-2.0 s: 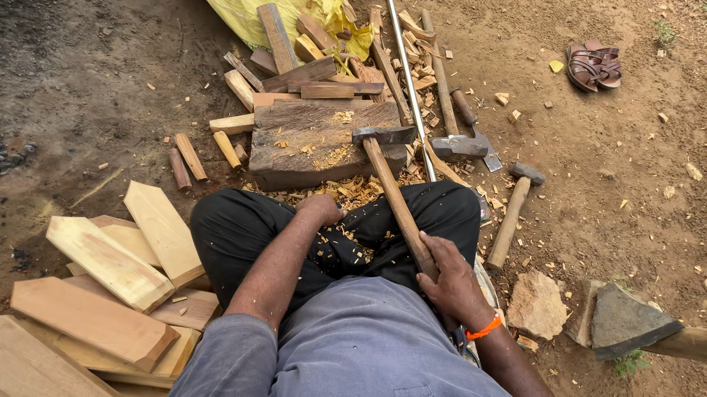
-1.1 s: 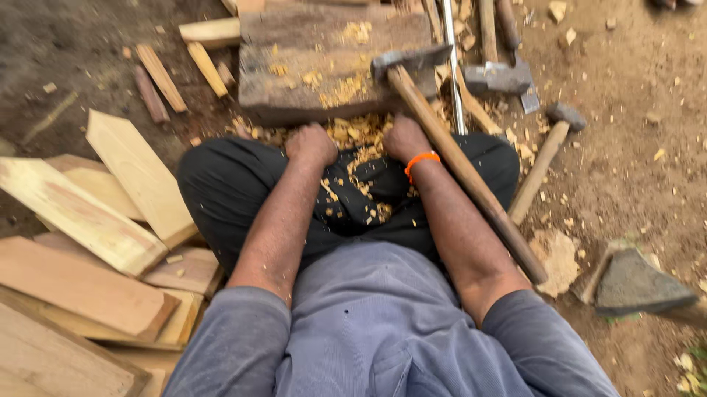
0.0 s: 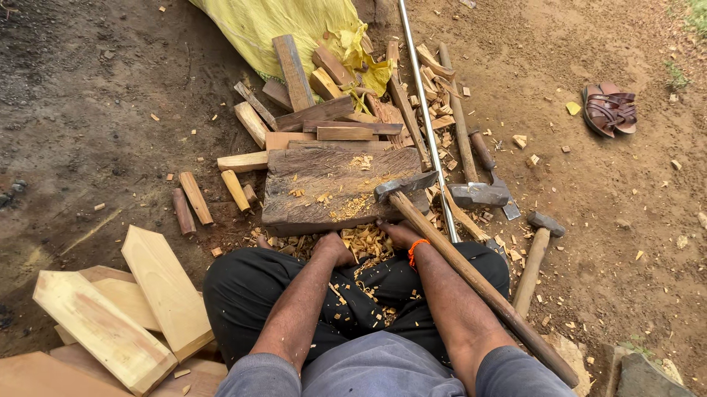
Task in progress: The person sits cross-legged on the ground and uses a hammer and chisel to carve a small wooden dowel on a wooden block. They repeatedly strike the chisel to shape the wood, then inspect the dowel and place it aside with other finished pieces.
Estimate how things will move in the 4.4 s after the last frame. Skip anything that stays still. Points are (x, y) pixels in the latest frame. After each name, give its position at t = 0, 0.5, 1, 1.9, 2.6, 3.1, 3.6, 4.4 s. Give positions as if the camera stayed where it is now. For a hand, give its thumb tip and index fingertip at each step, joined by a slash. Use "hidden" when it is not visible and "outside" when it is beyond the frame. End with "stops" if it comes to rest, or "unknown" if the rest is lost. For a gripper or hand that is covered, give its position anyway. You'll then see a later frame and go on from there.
handful of wood shavings: (365, 241) (362, 239) (357, 234) (462, 108) (462, 108) (462, 108) (462, 108) hidden
handful of wood shavings: hidden hidden hidden hidden (357, 252) (357, 250) (345, 237) (456, 110)
left hand: (356, 262)/(337, 247) (356, 264)/(338, 246) (357, 260)/(346, 237) (384, 255)/(357, 246) (353, 270)/(336, 247) (353, 269)/(332, 248) (347, 262)/(335, 241) (423, 123)/(408, 107)
right hand: (376, 222)/(390, 236) (365, 243)/(374, 239) (367, 246)/(366, 233) (382, 259)/(384, 232) (360, 254)/(377, 240) (357, 247)/(379, 245) (347, 243)/(349, 231) (485, 101)/(474, 102)

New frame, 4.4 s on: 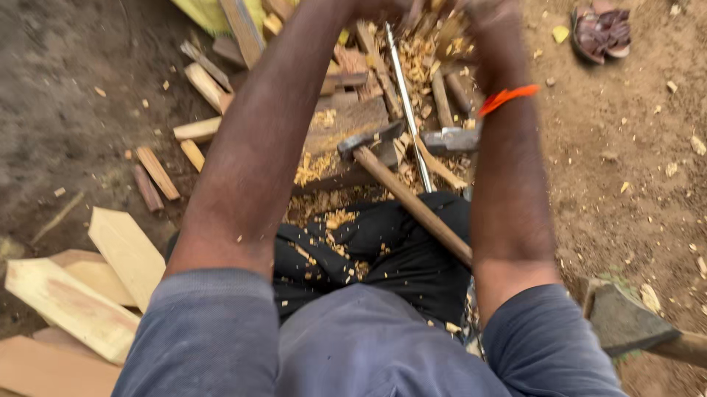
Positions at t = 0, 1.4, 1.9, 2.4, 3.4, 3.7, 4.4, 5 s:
long-handled adze hammer: (411, 203) (426, 200) (414, 204) (414, 210) (424, 211) stops
short rectangular wood piece: (317, 73) (317, 73) (317, 73) (317, 73) (317, 73) (317, 73) (303, 70) (271, 100)
left hand: (390, 49)/(373, 30) (340, 212)/(327, 191) (322, 211)/(304, 207) (346, 196)/(339, 196) (348, 213)/(332, 194) (260, 133)/(233, 127) (298, 74)/(303, 76) (257, 101)/(272, 96)
right hand: (459, 11)/(450, 14) (378, 159)/(388, 139) (373, 158)/(386, 137) (374, 161)/(388, 138) (403, 171)/(409, 151) (414, 160)/(422, 148) (421, 151)/(426, 150) (415, 135)/(421, 127)

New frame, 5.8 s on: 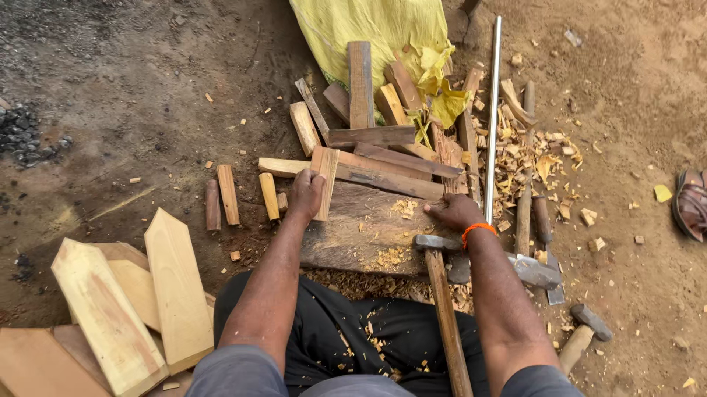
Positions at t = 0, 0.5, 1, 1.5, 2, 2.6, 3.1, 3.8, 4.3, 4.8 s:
long-handled adze hammer: (446, 314) (446, 314) (445, 322) (444, 328) (448, 349) (396, 323) (426, 316) (378, 296) (343, 292) (393, 313)
short rectangular wood piece: (323, 183) (326, 182) (367, 208) (317, 259) (318, 243) (320, 227) (342, 241) (334, 246) (331, 245) (338, 243)
left hand: (322, 176)/(319, 179) (326, 175)/(321, 177) (349, 223)/(347, 204) (312, 275)/(308, 252) (379, 230)/(381, 216) (308, 194)/(314, 193) (346, 207)/(352, 208) (341, 215)/(338, 220) (329, 205)/(339, 214) (341, 210)/(347, 220)
right hand: (424, 212)/(443, 207) (432, 225)/(453, 200) (423, 315)/(445, 268) (425, 321)/(441, 277) (427, 327)/(446, 279) outside (427, 335)/(437, 273) (382, 327)/(390, 268) (360, 315)/(357, 259) (404, 338)/(409, 279)

